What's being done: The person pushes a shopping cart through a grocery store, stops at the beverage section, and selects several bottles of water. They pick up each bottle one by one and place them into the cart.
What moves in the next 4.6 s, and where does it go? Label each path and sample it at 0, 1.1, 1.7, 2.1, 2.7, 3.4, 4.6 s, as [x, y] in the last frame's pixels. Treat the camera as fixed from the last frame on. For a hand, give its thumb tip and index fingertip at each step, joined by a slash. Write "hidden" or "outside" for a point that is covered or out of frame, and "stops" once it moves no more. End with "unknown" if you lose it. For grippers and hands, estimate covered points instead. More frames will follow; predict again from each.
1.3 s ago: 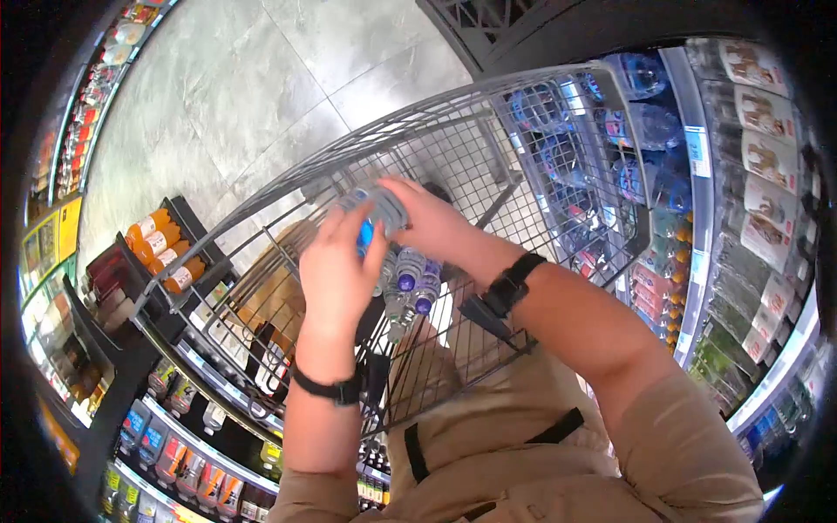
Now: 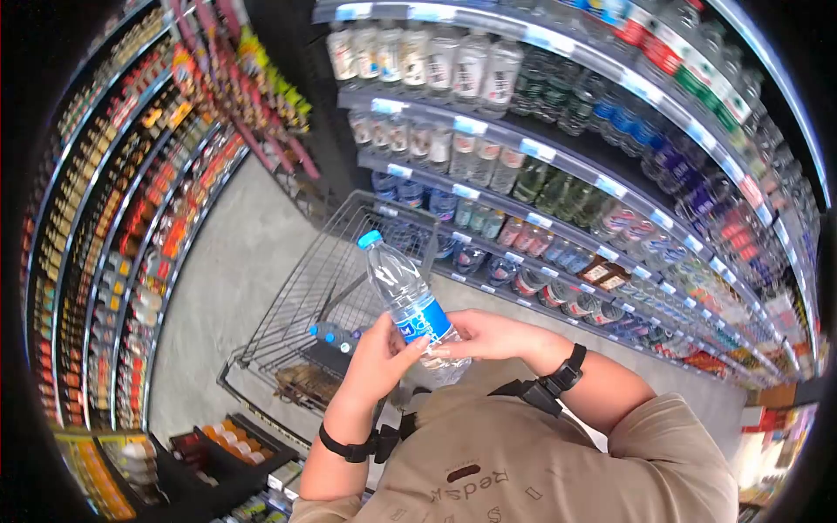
water bottle with blue cap and label: [412, 307] [669, 220] [644, 161] [619, 151] [603, 146] [608, 129] [608, 129]
left hand: [422, 340]/[409, 315] [667, 254]/[655, 227] [641, 177]/[643, 141] [611, 161]/[606, 139] [606, 156]/[590, 141] [587, 167]/[581, 135] [310, 435]/[305, 424]
right hand: [435, 356]/[423, 342] [666, 262]/[657, 243] [640, 182]/[642, 152] [621, 162]/[622, 153] [606, 162]/[607, 155] [661, 210]/[659, 188] [503, 308]/[524, 319]

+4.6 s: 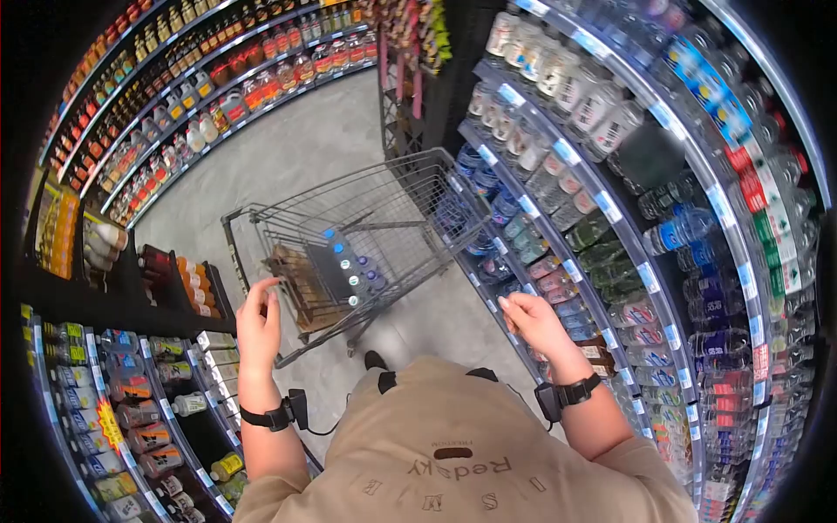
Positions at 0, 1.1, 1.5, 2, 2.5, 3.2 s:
water bottle with blue cap and label: [335, 241] [335, 241] [335, 241] [335, 234] [325, 216] [309, 260]
left hand: [272, 294]/[275, 282] [289, 250]/[287, 239] [331, 231]/[319, 230] [337, 230]/[325, 237] [315, 210]/[311, 213] [295, 247]/[295, 242]
right hand: [502, 301]/[513, 324] [366, 236]/[369, 237] [344, 229]/[346, 229] [345, 237]/[339, 227] [345, 222]/[338, 202] [320, 296]/[317, 286]

